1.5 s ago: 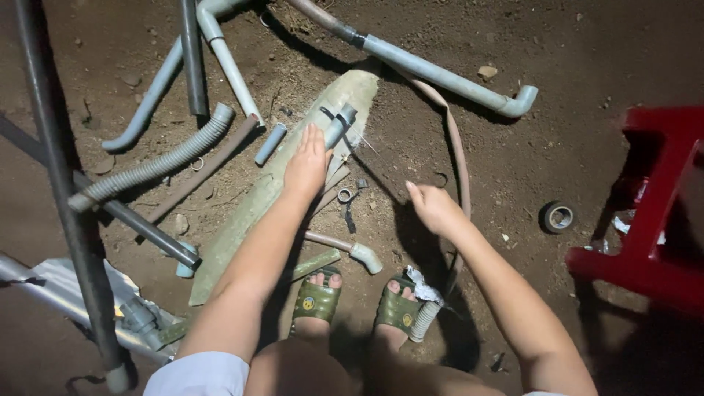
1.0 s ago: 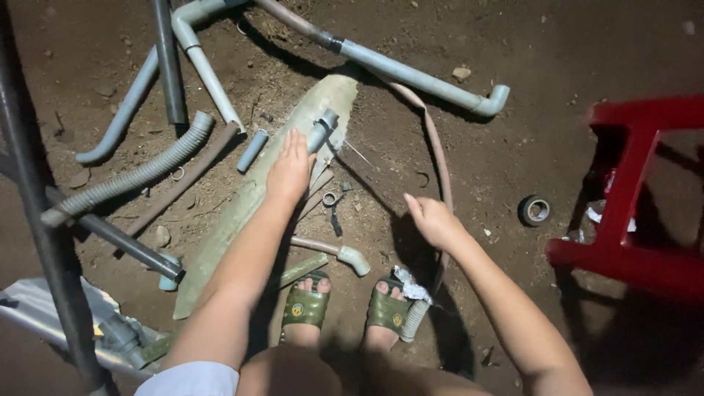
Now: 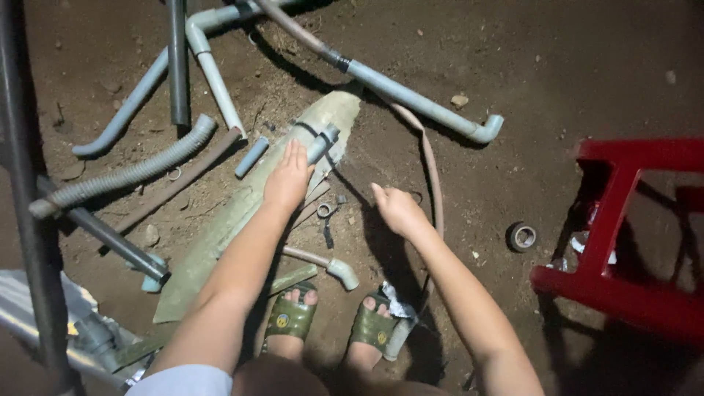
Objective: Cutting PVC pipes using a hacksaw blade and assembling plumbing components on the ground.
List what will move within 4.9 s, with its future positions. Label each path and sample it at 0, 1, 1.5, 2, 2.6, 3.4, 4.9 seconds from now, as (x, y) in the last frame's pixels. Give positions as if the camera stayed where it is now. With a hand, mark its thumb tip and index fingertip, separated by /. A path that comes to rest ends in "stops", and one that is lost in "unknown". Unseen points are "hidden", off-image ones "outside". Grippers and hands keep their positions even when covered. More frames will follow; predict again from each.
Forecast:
hacksaw blade: (341, 151) (340, 154) (347, 161) (354, 170) (336, 155) (336, 153) (332, 147)
straight grey PVC pipe: (285, 183) (266, 186) (283, 185) (283, 187) (282, 188) (280, 185) (277, 184)
left hand: (314, 168)/(301, 145) (294, 162)/(278, 146) (310, 172)/(302, 149) (312, 173)/(302, 151) (311, 172)/(301, 150) (309, 170)/(298, 146) (307, 167)/(294, 144)
right hand: (376, 188)/(382, 203) (384, 188)/(389, 202) (386, 196)/(391, 210) (391, 208)/(393, 223) (370, 191)/(374, 207) (371, 192)/(374, 209) (370, 178)/(374, 196)

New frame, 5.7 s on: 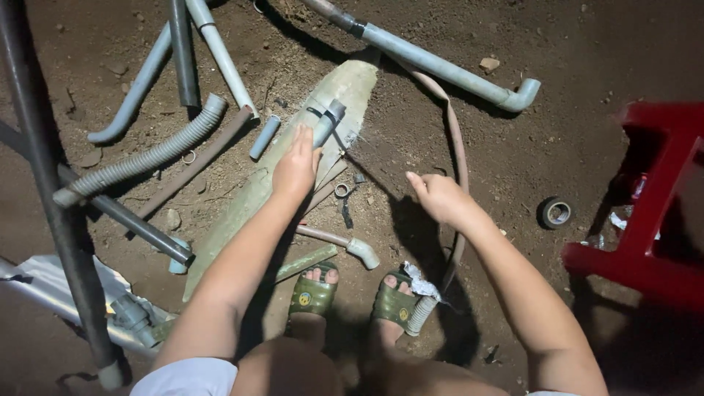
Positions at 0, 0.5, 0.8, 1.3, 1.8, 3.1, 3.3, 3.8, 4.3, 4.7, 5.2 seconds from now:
hacksaw blade: (365, 141) (389, 164) (368, 148) (383, 162) (352, 136) (339, 120) (350, 136) (381, 171) (344, 134) (379, 165) (352, 140)
right hand: (411, 174)/(417, 196) (437, 205)/(437, 220) (414, 184)/(416, 196) (426, 202)/(427, 220) (391, 173)/(397, 191) (377, 154)/(383, 173) (388, 172)/(390, 191) (422, 210)/(421, 229) (381, 168)/(384, 187) (420, 206)/(417, 220) (390, 175)/(393, 192)

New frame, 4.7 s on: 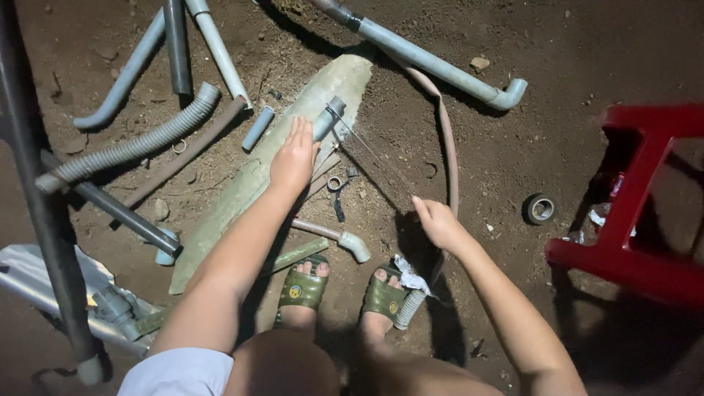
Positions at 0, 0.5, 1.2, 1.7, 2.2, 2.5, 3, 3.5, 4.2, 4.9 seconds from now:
hacksaw blade: (376, 157) (350, 132) (344, 129) (355, 138) (372, 158) (345, 132) (374, 158) (343, 128) (344, 129) (373, 149)
right hand: (417, 198)/(413, 212) (387, 167)/(390, 184) (383, 165)/(386, 183) (397, 175)/(399, 191) (411, 198)/(412, 214) (386, 169)/(393, 185) (411, 197)/(415, 216) (379, 167)/(382, 183) (382, 165)/(385, 184) (417, 187)/(410, 197)

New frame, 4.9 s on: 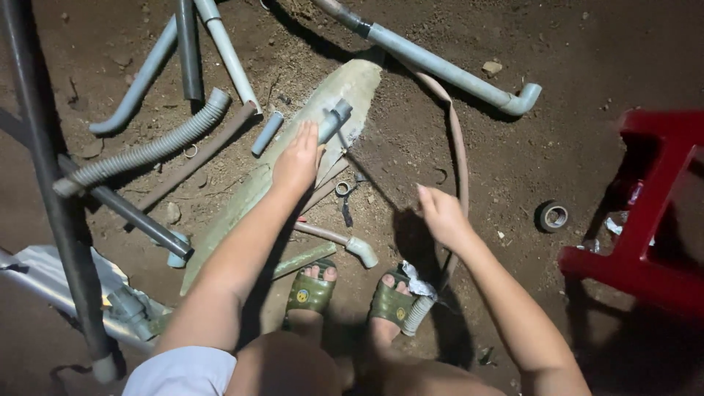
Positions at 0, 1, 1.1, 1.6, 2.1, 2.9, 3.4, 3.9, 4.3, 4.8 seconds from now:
hacksaw blade: (380, 152) (356, 141) (342, 127) (354, 136) (366, 149) (346, 128) (375, 159) (372, 154) (335, 120) (346, 133)
right hand: (424, 190)/(417, 201) (394, 179)/(398, 199) (375, 161)/(381, 180) (386, 175)/(386, 194) (401, 188)/(401, 207) (384, 163)/(388, 181) (413, 200)/(414, 217) (409, 193)/(410, 212) (373, 154)/(378, 173) (382, 169)/(386, 187)

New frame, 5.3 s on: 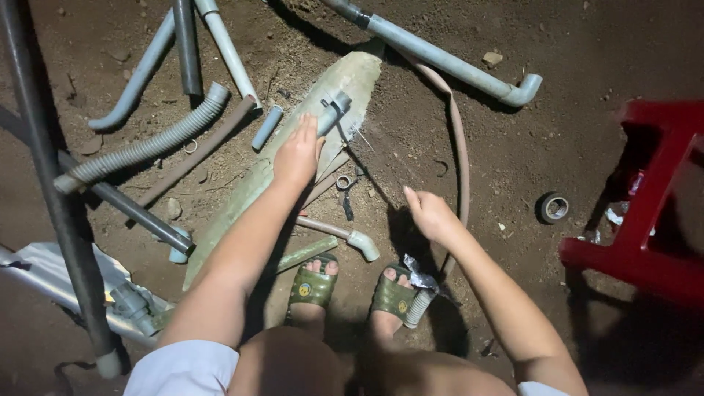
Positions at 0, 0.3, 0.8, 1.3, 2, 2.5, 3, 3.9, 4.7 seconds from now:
hacksaw blade: (371, 147) (348, 118) (370, 130) (389, 111) (425, 109) (422, 117) (412, 120) (411, 123) (413, 126)
straight grey PVC pipe: (294, 156) (292, 159) (295, 157) (287, 152) (284, 154) (284, 171) (267, 149) (289, 166) (297, 178)
left hand: (323, 139)/(312, 115) (323, 139)/(310, 117) (329, 149)/(322, 115) (302, 165)/(290, 149) (299, 163)/(287, 141) (301, 180)/(295, 159) (282, 159)/(264, 134) (301, 173)/(288, 147) (310, 188)/(300, 167)
right hand: (405, 189)/(408, 209) (387, 156)/(391, 173) (403, 175)/(399, 190) (419, 176)/(411, 187) (445, 184)/(433, 197) (445, 186)/(434, 197) (440, 189)/(430, 199) stops

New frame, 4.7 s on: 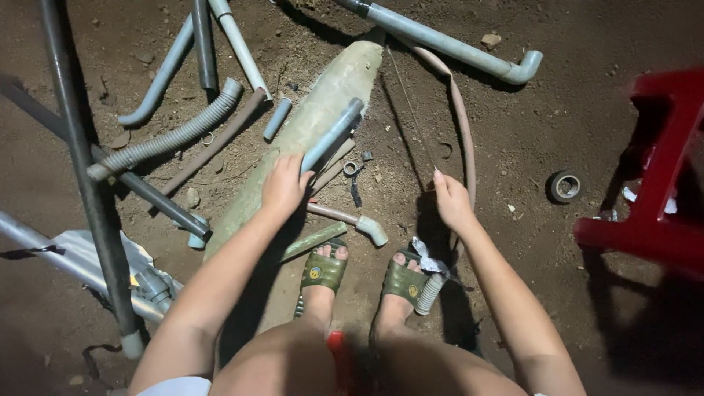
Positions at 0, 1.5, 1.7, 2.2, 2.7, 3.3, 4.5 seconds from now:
hacksaw blade: (411, 110) (413, 124) (418, 120) (446, 111) (461, 120) (471, 125) (491, 136)
shorter black pipe: (114, 168) (114, 168) (114, 168) (114, 168) (114, 168) (114, 168) (104, 127)
grey corrugated hose: (173, 140) (173, 140) (173, 140) (173, 140) (173, 140) (173, 140) (166, 109)
left hand: (313, 175)/(302, 155) (307, 183)/(305, 159) (308, 181)/(304, 161) (309, 182)/(304, 162) (253, 177)/(249, 179) (175, 180)/(164, 156) (190, 156)/(188, 162)
right hand: (438, 173)/(431, 184) (429, 176)/(445, 175) (440, 174)/(456, 171) (462, 167)/(480, 163) (485, 167)/(506, 152) (497, 169)/(512, 161) (443, 173)/(445, 157)

